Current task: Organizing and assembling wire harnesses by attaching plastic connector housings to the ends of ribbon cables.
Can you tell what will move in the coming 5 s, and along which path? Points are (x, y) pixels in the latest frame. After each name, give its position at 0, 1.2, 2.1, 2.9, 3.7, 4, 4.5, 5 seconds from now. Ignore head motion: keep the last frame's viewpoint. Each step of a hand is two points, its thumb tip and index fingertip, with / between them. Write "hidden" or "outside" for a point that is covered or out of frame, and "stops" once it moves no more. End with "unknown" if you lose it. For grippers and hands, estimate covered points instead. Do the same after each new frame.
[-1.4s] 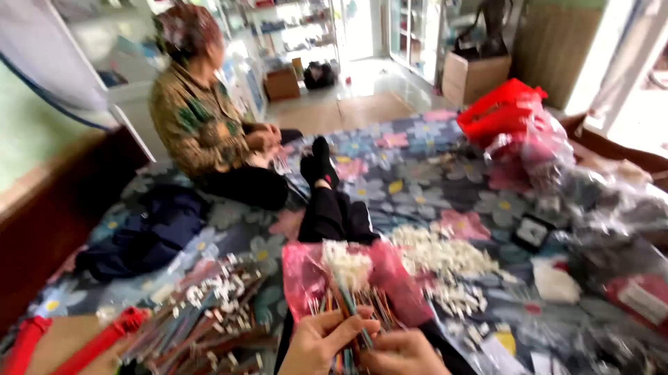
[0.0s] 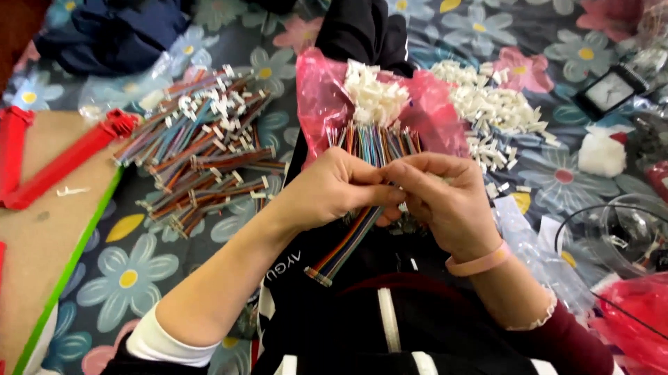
multicolored ribbon cable: (352, 237) (344, 232) (349, 229) (338, 227) (332, 239) (327, 242) (307, 245) (309, 241)
handful of white connector housings: hidden (429, 222) (426, 219) (422, 206) (420, 224) stops
white connector housing: hidden hidden hidden hidden (386, 200) (376, 201) (374, 212) (374, 213)
left hand: (402, 203)/(405, 203) (393, 189)/(398, 190) (392, 196)/(395, 198) (383, 186)/(386, 190) (381, 218)/(386, 216) (377, 223)/(383, 224) (363, 239)/(365, 242) (362, 236)/(365, 241)
right hand: (391, 166)/(387, 166) (412, 163)/(396, 183) (401, 168)/(396, 188) (431, 167)/(377, 160) (392, 182)/(378, 180) (392, 197)/(378, 190) (384, 220)/(374, 213) (384, 221)/(376, 213)

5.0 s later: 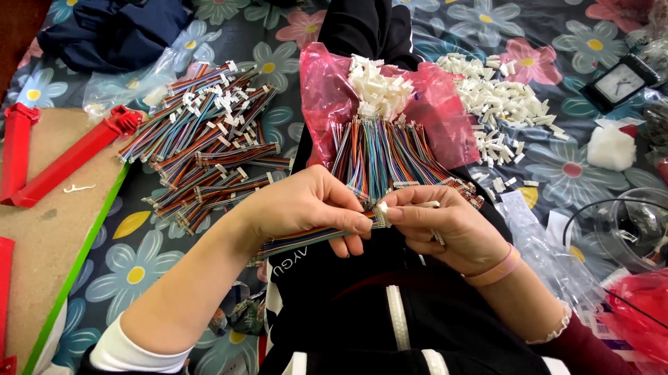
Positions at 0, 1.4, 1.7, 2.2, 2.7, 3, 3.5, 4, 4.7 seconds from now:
multicolored ribbon cable: (316, 236) (310, 241) (310, 239) (317, 240) (346, 208) (346, 208) (350, 206) (266, 225) hidden
handful of white connector housings: (432, 220) (418, 211) (412, 213) (407, 219) (415, 209) (417, 208) (414, 209) (396, 237) (402, 236)
white connector housing: (381, 208) (376, 213) (372, 213) (370, 216) (376, 202) (376, 201) (373, 203) hidden hidden
left hand: (369, 231)/(373, 236) (362, 233)/(367, 238) (361, 229)/(366, 236) (354, 226)/(360, 242) (365, 216)/(359, 228) (364, 217)/(369, 228) (365, 211)/(361, 219) (271, 178)/(262, 156) (439, 184)/(445, 174)
right hand: (391, 216)/(382, 208) (379, 222)/(378, 217) (373, 218)/(371, 214) (371, 220)/(369, 217) (375, 203)/(375, 198) (379, 203)/(377, 198) (378, 205)/(373, 200) (381, 193)/(358, 226) (383, 194)/(363, 225)

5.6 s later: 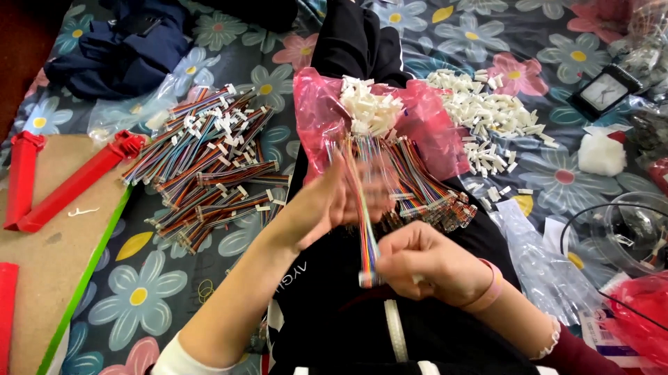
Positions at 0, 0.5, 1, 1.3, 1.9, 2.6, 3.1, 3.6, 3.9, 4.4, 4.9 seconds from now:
multicolored ribbon cable: (362, 214) (360, 214) (369, 163) (364, 168) (352, 179) (332, 194) (330, 254) (330, 264) (325, 263) (332, 250) (338, 229)
left hand: (337, 155)/(389, 161) (317, 139)/(380, 161) (376, 198)/(384, 182) (378, 205)/(393, 199) (365, 197)/(382, 190) (333, 169)/(349, 182) (374, 212)/(374, 229) (374, 225)/(374, 230) (369, 215)/(377, 221) stops
right hand: (377, 267)/(386, 283) (379, 263)/(384, 279) (372, 227)/(369, 241) (378, 226)/(376, 234) (370, 235)/(372, 247) (355, 248)/(358, 265) (379, 181)/(355, 196) (357, 198)/(354, 198) (370, 191)/(359, 193) (376, 194)/(364, 201) (379, 190)/(363, 206)

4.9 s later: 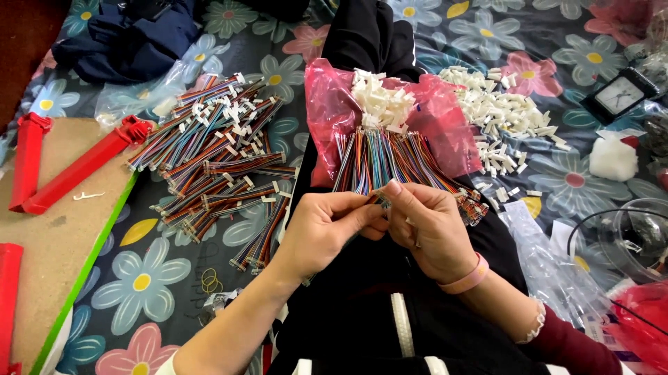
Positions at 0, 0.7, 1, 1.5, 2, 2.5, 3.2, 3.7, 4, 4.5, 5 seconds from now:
multicolored ribbon cable: (350, 221) (341, 238) (341, 239) (341, 243) (332, 258) (329, 257) (310, 254) (309, 252) stops
handful of white connector housings: (414, 235) (415, 234) (417, 236) (415, 226) (404, 233) (402, 243) (417, 245) (415, 245) (411, 232) (408, 222) (406, 223)
white connector housing: hidden hidden hidden hidden hidden (386, 213) (369, 223) stops
left hand: (383, 209)/(388, 209) (376, 207)/(378, 209) (375, 207)/(376, 209) (380, 212)/(383, 212) (377, 236)/(381, 235) (370, 238)/(374, 236) (357, 250)/(358, 253) (355, 248)/(356, 252) stops
right hand: (393, 183)/(376, 199) (390, 185)/(383, 213) (392, 189)/(381, 205) (401, 180)/(371, 190) (379, 207)/(358, 194) (369, 215)/(362, 215) (378, 231)/(369, 226) (376, 232)/(366, 225) (375, 231)/(366, 225) (370, 233)/(369, 227) (369, 233)/(369, 230)

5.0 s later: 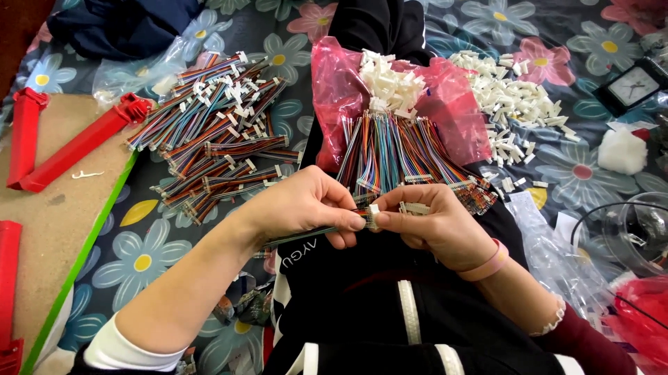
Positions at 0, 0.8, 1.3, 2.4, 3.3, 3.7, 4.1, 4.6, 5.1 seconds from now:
multicolored ribbon cable: (316, 231) (339, 219) (333, 233) (342, 208) (346, 209) (349, 207) (346, 205) (322, 208) (308, 202)
handful of white connector housings: (414, 208) (416, 209) (408, 215) (414, 204) (411, 203) (409, 202) (409, 202) (415, 200) (423, 198)
white connector housing: (374, 211) (375, 208) (373, 212) (379, 200) (376, 200) (376, 200) (376, 200) (381, 196) (386, 190)
left hand: (361, 228)/(362, 232) (357, 225)/(360, 241) (356, 225)/(363, 241) (361, 218)/(357, 221) (365, 219)/(351, 230) (366, 213)/(356, 223) (360, 205)/(356, 213) (368, 202)/(367, 205) (370, 195)/(373, 194)
right hand: (376, 218)/(377, 215) (379, 213)/(377, 210) (372, 212)/(373, 209) (381, 203)/(379, 201) (380, 205)/(375, 202) (379, 202)/(374, 199) (378, 201)/(374, 199) (385, 199)/(380, 197) (390, 192)/(382, 192)

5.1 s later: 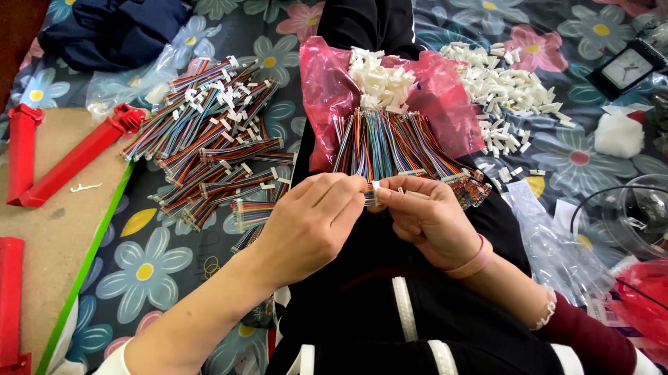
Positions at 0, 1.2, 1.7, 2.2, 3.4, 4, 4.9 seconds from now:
multicolored ribbon cable: (297, 206) (248, 229) stops
multicolored ribbon cable: hidden hidden (429, 138) (382, 159) (367, 154) (352, 227) (350, 248)
handful of white connector housings: (414, 195) (508, 182) (486, 192) (437, 225) (419, 224) (427, 199) (440, 190)
white connector housing: (376, 190) (280, 216) (280, 216) hidden hidden hidden hidden
left hand: (357, 196)/(362, 195) (467, 189)/(440, 174) (473, 167)/(463, 149) (399, 180)/(398, 186) (378, 140)/(391, 139) (396, 197)/(401, 192) (394, 215)/(404, 212)
right hand: (381, 191)/(373, 191) (518, 133)/(477, 144) (491, 141)/(460, 174) (419, 181)/(397, 215) (380, 214)/(396, 245) (407, 166)/(388, 188) (396, 179)/(381, 181)

